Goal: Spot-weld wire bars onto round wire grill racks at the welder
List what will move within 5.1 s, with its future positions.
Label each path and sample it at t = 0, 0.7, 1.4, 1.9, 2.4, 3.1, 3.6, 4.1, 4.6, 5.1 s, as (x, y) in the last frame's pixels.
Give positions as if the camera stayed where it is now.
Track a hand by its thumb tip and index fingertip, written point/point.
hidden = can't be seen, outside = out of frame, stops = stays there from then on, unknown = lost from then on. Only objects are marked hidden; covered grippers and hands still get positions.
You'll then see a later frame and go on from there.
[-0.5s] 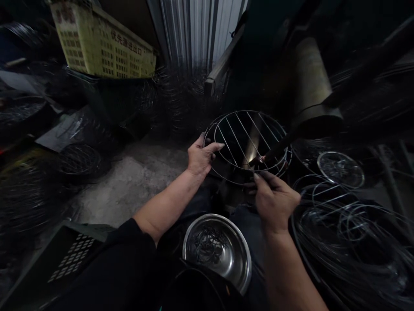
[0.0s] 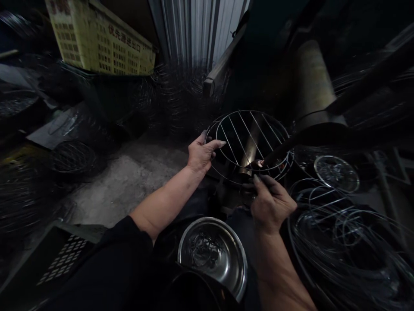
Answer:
small bent wire piece: hidden hidden hidden hidden hidden (256, 198) (254, 177) (252, 174) stops
right hand: (255, 175)/(258, 176) (257, 172)/(257, 169) (238, 201)/(245, 186) (214, 256)/(212, 259) (239, 257)/(230, 251) (261, 193)/(262, 189) (255, 180)/(256, 176) (255, 175)/(257, 172) (255, 176)/(258, 177) (256, 173)/(260, 174)

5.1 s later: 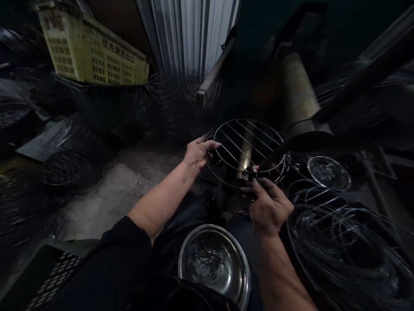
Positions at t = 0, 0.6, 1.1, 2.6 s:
left hand: (221, 144)/(212, 140) (219, 142)/(212, 139) (219, 141)/(211, 139) (205, 148)/(203, 153)
right hand: (253, 178)/(257, 179) (255, 176)/(253, 175) (254, 180)/(248, 175) (288, 284)/(289, 262)

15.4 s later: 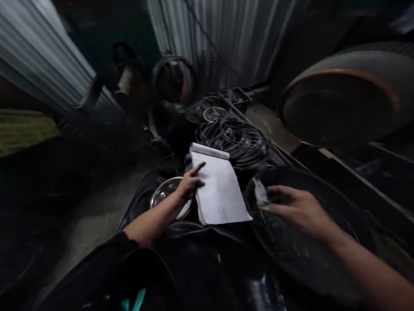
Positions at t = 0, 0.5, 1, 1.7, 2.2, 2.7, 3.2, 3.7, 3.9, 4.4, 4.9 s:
white notepad: (218, 187) (202, 191) (203, 189) (203, 183) (200, 186) (203, 186) (200, 184) (196, 178) stops
small clear plastic bag: (260, 192) (193, 186) (200, 191) hidden hidden hidden hidden hidden hidden hidden hidden
left hand: (204, 182)/(204, 162) (195, 178)/(199, 179) (197, 179)/(199, 177) (184, 176)/(177, 158) (180, 179)/(184, 163) (172, 165)/(181, 164) (168, 163)/(180, 162) (164, 159)/(178, 157) (166, 161)/(176, 161) (170, 180)/(177, 161) (164, 173)/(172, 161)
right hand: (263, 207)/(265, 196) (189, 184)/(200, 178) (206, 142)/(214, 146) unknown

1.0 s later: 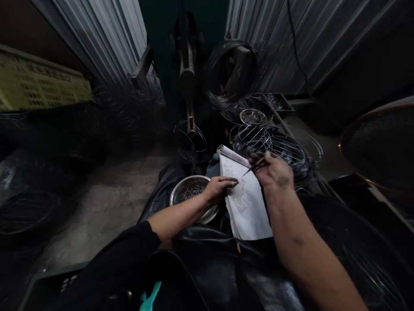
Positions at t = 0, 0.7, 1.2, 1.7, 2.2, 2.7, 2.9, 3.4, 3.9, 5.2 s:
white notepad: (245, 197) (241, 189) (237, 192) (238, 191) (236, 188) (233, 182) (232, 182) (231, 183) (231, 183) (235, 185)
left hand: (241, 184)/(238, 182) (224, 176)/(212, 153) (217, 178)/(220, 161) (210, 160)/(218, 161) (206, 157)/(220, 159) (200, 151)/(215, 153) (203, 154)/(213, 157) (206, 176)/(214, 157) (205, 168)/(212, 156) (200, 156)/(211, 156)

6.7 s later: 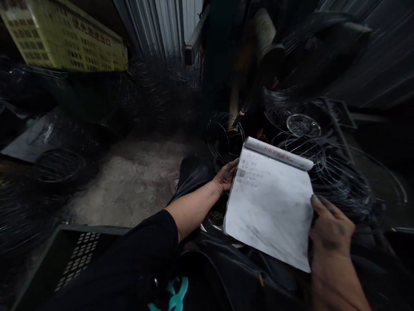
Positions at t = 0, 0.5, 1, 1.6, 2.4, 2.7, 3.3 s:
white notepad: (271, 203) (271, 202) (270, 201) (268, 201) (267, 204) (264, 199) (263, 198)
left hand: (240, 160)/(247, 163) (241, 163)/(249, 165) (240, 162)/(250, 165) (238, 162)/(246, 164) (246, 178)/(252, 159) (248, 178)/(254, 160) (250, 176)/(255, 161)
right hand: (309, 197)/(316, 195) (308, 197)/(316, 195) (308, 196)/(316, 193) (305, 197)/(312, 192) (333, 189)/(300, 194) (281, 195)/(283, 193) (276, 193)/(284, 193)

